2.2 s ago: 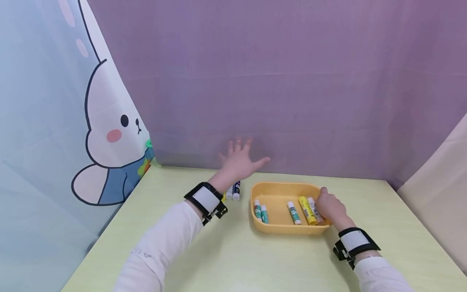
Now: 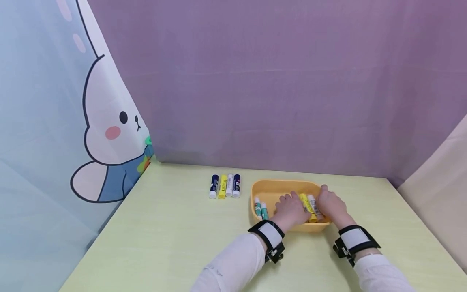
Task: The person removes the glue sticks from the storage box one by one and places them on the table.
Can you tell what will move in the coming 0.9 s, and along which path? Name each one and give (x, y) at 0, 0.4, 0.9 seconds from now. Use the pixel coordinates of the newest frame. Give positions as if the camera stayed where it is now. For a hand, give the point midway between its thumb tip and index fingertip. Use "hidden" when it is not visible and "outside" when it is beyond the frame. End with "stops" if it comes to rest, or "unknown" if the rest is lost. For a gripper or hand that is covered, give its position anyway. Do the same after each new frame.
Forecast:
left hand: (300, 203) (293, 211) unknown

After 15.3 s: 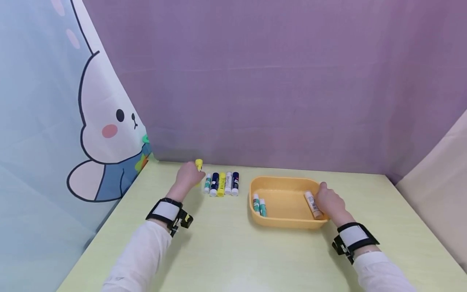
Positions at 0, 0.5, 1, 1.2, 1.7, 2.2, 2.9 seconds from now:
yellow glue stick: (198, 168) (200, 180) (202, 182) (202, 182) (203, 183) (203, 184) (202, 189)
left hand: (198, 172) (199, 182) (201, 185) (201, 185) (201, 186) (201, 184) (206, 177)

